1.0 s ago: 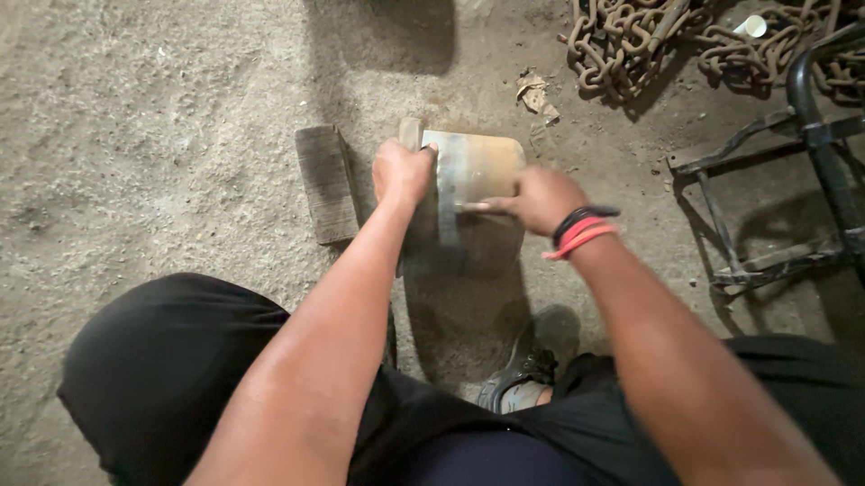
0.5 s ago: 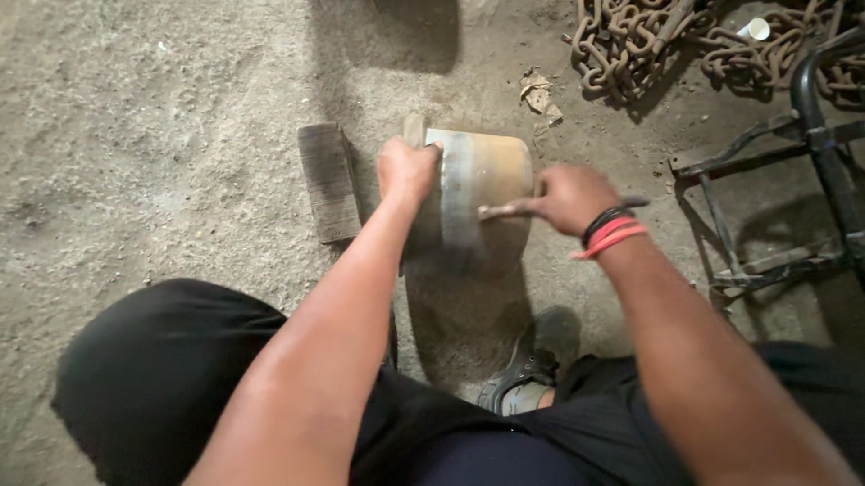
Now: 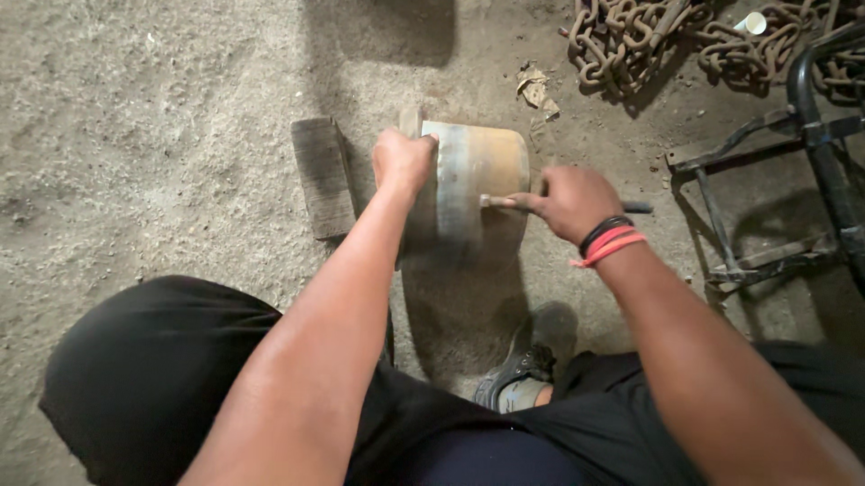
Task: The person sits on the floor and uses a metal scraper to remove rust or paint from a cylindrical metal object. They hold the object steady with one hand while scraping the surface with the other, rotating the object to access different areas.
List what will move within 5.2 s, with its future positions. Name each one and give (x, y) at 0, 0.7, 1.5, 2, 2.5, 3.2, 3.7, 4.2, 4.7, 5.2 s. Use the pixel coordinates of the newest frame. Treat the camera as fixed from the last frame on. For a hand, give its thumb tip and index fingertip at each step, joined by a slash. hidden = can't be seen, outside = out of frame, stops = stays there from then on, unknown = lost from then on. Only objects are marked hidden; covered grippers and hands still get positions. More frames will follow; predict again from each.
metal scraper: (565, 205) (560, 212) (574, 205) (566, 207) (543, 205) (553, 204) (569, 203) (570, 203) (544, 208) (557, 204)
right hand: (505, 205)/(544, 204) (508, 207)/(546, 208) (508, 200)/(547, 201) (510, 202)/(551, 205) (488, 197)/(523, 203) (496, 198)/(538, 201) (508, 196)/(547, 200) (508, 201)/(548, 207) (492, 200)/(527, 203) (501, 199)/(540, 203)

